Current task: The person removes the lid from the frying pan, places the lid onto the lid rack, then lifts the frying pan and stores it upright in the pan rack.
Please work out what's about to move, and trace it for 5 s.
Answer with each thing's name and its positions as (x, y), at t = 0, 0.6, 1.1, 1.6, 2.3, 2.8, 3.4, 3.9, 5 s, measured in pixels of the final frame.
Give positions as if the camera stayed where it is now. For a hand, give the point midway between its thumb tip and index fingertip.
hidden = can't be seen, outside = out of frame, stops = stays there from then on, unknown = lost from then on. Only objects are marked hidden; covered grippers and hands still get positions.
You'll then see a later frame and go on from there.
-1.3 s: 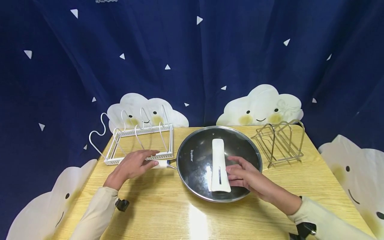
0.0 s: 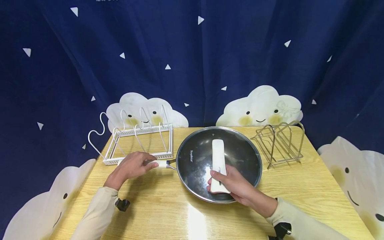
glass lid with white handle: (220, 163) (219, 162) (220, 160) (225, 153) (237, 142) (250, 133) (273, 123) (289, 119) (324, 111)
left hand: (160, 162) (159, 162) (159, 161) (161, 156) (174, 144) (188, 138) (200, 126) (211, 124) (250, 125)
right hand: (212, 172) (213, 169) (214, 166) (219, 163) (230, 157) (241, 153) (263, 146) (276, 144) (314, 135)

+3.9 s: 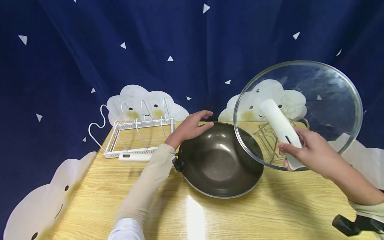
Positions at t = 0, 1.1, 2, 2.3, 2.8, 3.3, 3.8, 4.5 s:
glass lid with white handle: (296, 115) (333, 107) (350, 106) (347, 106) (333, 110) (325, 114) (319, 115) (313, 115)
left hand: (215, 119) (254, 121) (270, 122) (273, 121) stops
right hand: (281, 141) (321, 132) (337, 132) (330, 132) (313, 137) (308, 140) (306, 141) (301, 139)

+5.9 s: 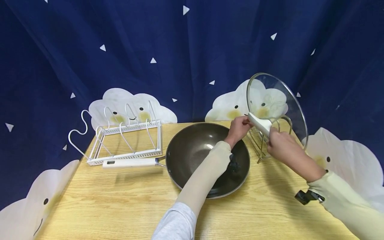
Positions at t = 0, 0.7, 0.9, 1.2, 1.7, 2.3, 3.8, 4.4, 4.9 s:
left hand: (256, 122) (255, 123) (255, 123) (252, 123) (238, 131) (205, 136) (137, 156) (130, 160) (129, 161)
right hand: (272, 139) (269, 138) (267, 135) (269, 133) (271, 136) (265, 142) (249, 159) stops

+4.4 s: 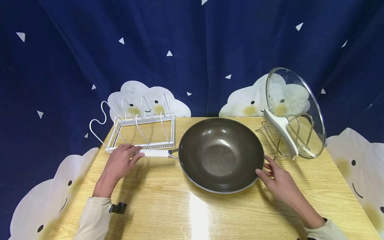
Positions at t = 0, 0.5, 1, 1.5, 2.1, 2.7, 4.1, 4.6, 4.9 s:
dark frying pan with white handle: (221, 155) (221, 155) (221, 151) (220, 148) (217, 143) (216, 140) (213, 137) stops
left hand: (144, 151) (144, 153) (145, 155) (145, 159) (147, 164) (151, 171) (160, 184) (167, 193) (171, 198)
right hand: (263, 162) (262, 159) (261, 154) (260, 147) (257, 138) (254, 131) (248, 122) (244, 119) (242, 117)

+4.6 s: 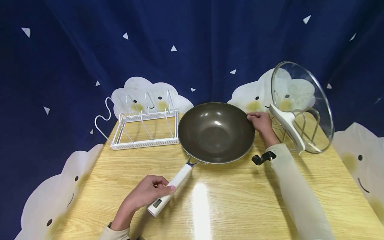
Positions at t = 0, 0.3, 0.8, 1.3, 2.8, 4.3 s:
left hand: (173, 189) (178, 194) (186, 196) (197, 198) (221, 205) (232, 214)
right hand: (249, 115) (247, 113) (243, 110) (239, 107) (237, 99) (227, 170)

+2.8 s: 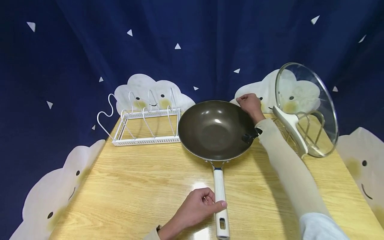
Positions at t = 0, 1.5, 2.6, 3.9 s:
left hand: (221, 205) (232, 215) (229, 216) (233, 215)
right hand: (240, 99) (227, 171) (210, 175) (211, 177)

